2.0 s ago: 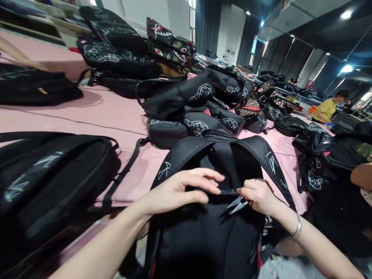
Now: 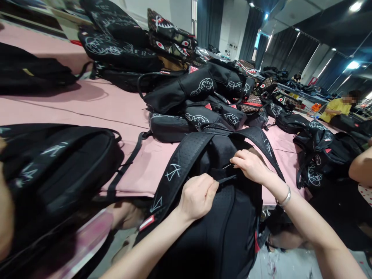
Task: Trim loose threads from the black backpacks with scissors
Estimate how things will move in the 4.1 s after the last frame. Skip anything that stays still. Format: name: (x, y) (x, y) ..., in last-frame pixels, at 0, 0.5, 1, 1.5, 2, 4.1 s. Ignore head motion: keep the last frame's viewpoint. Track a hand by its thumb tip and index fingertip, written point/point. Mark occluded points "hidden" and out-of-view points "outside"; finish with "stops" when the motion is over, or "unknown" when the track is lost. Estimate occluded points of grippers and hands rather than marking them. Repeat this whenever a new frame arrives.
black backpack with white "Success" doodle print: (210, 209) (210, 210) (211, 209) (213, 208) (214, 209) (231, 150)
thread snips with red ribbon: (230, 165) (228, 166) (235, 181) (237, 187) (235, 183) (239, 204)
left hand: (214, 185)/(215, 192) (213, 187)/(218, 190) (216, 178)/(220, 176) (224, 167)/(222, 172) (216, 168)/(215, 172) unknown
right hand: (236, 164)/(234, 166) (232, 167)/(230, 167) (240, 177)/(238, 179) (244, 180)/(241, 185) (244, 178)/(240, 182) (238, 200)/(233, 198)

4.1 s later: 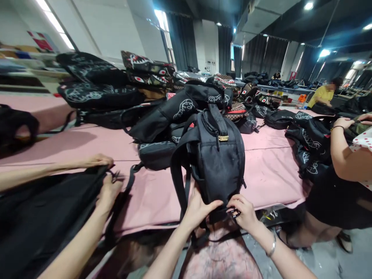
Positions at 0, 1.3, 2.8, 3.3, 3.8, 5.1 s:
black backpack with white "Success" doodle print: (216, 161) (225, 160) (188, 163) (189, 159) (185, 154) (179, 158)
thread snips with red ribbon: (234, 212) (234, 226) (252, 173) (227, 209) (223, 204) (216, 225)
right hand: (232, 208)/(227, 208) (233, 218)/(229, 223) (246, 165)/(238, 164) (226, 205)/(218, 191) (222, 199)/(216, 196) (215, 213)/(213, 217)

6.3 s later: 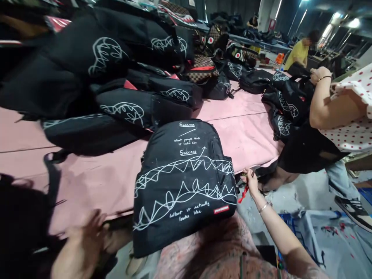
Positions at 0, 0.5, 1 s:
thread snips with red ribbon: (247, 180) (240, 179) (253, 198)
right hand: (249, 170)/(245, 169) (238, 171)/(233, 171) (246, 195)/(243, 189)

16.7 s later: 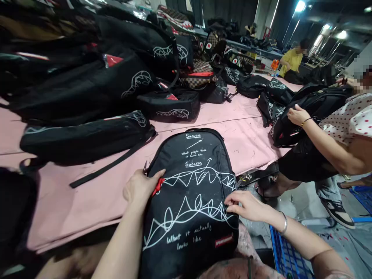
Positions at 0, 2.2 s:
black backpack with white "Success" doodle print: (191, 198) (180, 180)
right hand: (229, 208)/(226, 210) (218, 159)/(215, 161)

